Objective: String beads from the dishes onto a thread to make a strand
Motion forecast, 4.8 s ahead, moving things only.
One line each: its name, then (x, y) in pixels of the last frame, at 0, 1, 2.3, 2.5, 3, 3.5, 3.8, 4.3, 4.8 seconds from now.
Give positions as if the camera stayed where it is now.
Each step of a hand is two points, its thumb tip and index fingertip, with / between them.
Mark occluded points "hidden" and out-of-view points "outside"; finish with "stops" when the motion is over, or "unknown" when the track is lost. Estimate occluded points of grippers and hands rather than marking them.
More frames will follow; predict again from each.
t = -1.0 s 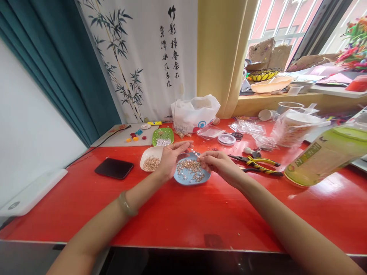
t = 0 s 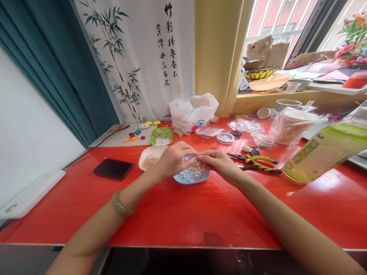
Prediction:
left hand: (195, 159)/(201, 155) (194, 158)/(197, 157) (196, 154)/(193, 153) (196, 154)/(193, 152) (196, 154)/(193, 152) (196, 155)/(193, 153) (196, 155)/(193, 153) (196, 156)/(195, 152) (190, 145)/(196, 143)
right hand: (199, 157)/(195, 163) (198, 156)/(195, 160) (200, 157)/(194, 155) (201, 155)/(195, 155) (201, 156)/(195, 155) (201, 156)/(194, 156) (201, 155)/(194, 156) (200, 156)/(195, 155) (198, 155)/(196, 151)

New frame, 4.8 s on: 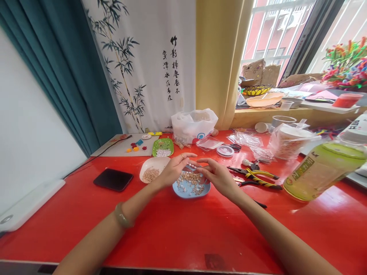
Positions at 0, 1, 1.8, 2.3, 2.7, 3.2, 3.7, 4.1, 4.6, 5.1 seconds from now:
thin thread strung with beads: (193, 166) (200, 189) (192, 177) (200, 173) (204, 170) (209, 161) (213, 162) (216, 174) (217, 178) (214, 177)
left hand: (191, 159)/(196, 157) (205, 179)/(208, 184) (197, 169)/(201, 174) (198, 174)/(202, 174) (199, 178)/(200, 177) (195, 173)/(194, 172) (197, 177)/(196, 175) (195, 179)/(200, 179) (199, 183)/(202, 183) (191, 177)/(194, 177)
right hand: (199, 169)/(197, 164) (195, 152)/(192, 154) (222, 137)/(218, 137) (238, 135)/(234, 134) (243, 133)/(240, 131) (255, 129)/(255, 126) (263, 124)/(263, 128) (238, 135)/(237, 138) (232, 140)/(230, 143) (229, 143)/(227, 141)

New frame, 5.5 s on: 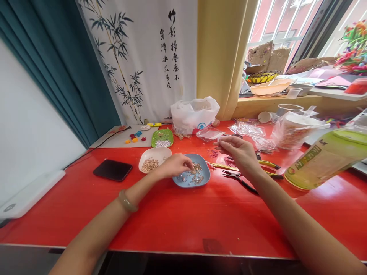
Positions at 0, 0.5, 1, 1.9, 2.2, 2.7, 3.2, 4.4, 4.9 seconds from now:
thin thread strung with beads: (214, 168) (215, 167) (215, 167) (216, 167) (215, 167) (214, 167) (198, 164) stops
left hand: (190, 169)/(193, 171) (182, 167)/(188, 169) (184, 166)/(190, 167) (192, 169)/(192, 170) (193, 169)/(192, 171) (194, 162)/(193, 161) (193, 159)/(194, 157) (193, 161)/(195, 160) (193, 161)/(195, 160)
right hand: (221, 141)/(220, 142) (214, 146)/(213, 147) (214, 147)/(213, 149) (213, 149)/(211, 150) (212, 149)/(211, 150) (209, 151)/(209, 150) (198, 163)/(199, 168) stops

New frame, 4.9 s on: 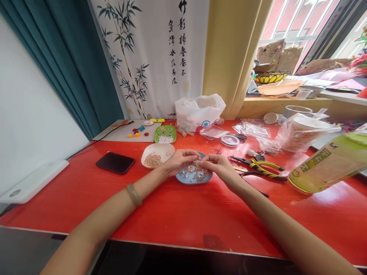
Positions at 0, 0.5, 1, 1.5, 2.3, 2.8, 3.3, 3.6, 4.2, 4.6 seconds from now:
left hand: (197, 158)/(199, 158) (194, 151)/(195, 148) (188, 162)/(191, 163) (193, 171)/(195, 171) (194, 156)/(196, 154) (196, 160)/(198, 156) (194, 156)/(195, 153) (190, 156)/(192, 156) (194, 166)/(196, 168) (190, 164)/(196, 167)
right hand: (200, 162)/(202, 168) (202, 157)/(203, 163) (205, 154)/(207, 157) (205, 154)/(206, 158) (197, 162)/(200, 168) (197, 162)/(199, 168) (198, 163)/(200, 163) (200, 161)/(201, 161) (204, 157)/(204, 159) (204, 156)/(204, 158)

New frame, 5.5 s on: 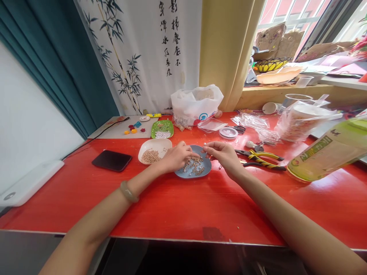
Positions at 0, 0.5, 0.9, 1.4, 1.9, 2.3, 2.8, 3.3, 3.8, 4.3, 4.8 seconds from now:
thin thread strung with beads: (204, 148) (203, 149) (204, 148) (204, 147) (204, 147) (205, 147) (207, 145) (200, 150) (194, 156) stops
left hand: (187, 159)/(199, 159) (186, 161)/(202, 162) (185, 162)/(200, 163) (193, 159)/(200, 159) (201, 160)/(202, 161) (201, 160)/(203, 162) (202, 161)/(202, 160) (191, 146)/(190, 142) (192, 149)/(191, 147) stops
right hand: (204, 147)/(204, 150) (204, 148)/(203, 150) (204, 148)/(203, 151) (204, 148)/(204, 151) (205, 148)/(204, 150) (206, 148)/(206, 150) (208, 145)/(208, 147) (200, 152)/(199, 155) (195, 157)/(195, 161) stops

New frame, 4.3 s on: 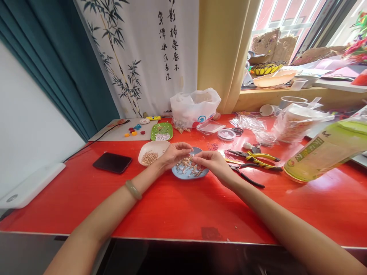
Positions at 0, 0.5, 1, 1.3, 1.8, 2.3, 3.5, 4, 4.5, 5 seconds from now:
thin thread strung with beads: (193, 157) (192, 157) (193, 157) (194, 155) (199, 150) (199, 150) (193, 158) stops
small white bead: (192, 150) (192, 150) (192, 150) (193, 150) (199, 148) (200, 148) hidden hidden hidden hidden
left hand: (191, 151)/(190, 149) (190, 152)/(190, 149) (191, 152)/(190, 149) (193, 151)/(192, 149) (179, 146)/(185, 145) (177, 163)/(178, 163) (189, 151)/(191, 149) (190, 152)/(192, 150) stops
right hand: (193, 158)/(194, 164) (193, 159)/(194, 164) (193, 158)/(194, 163) (195, 156)/(195, 159) (199, 151)/(199, 154) (199, 150)/(199, 153) (192, 158)/(194, 164) stops

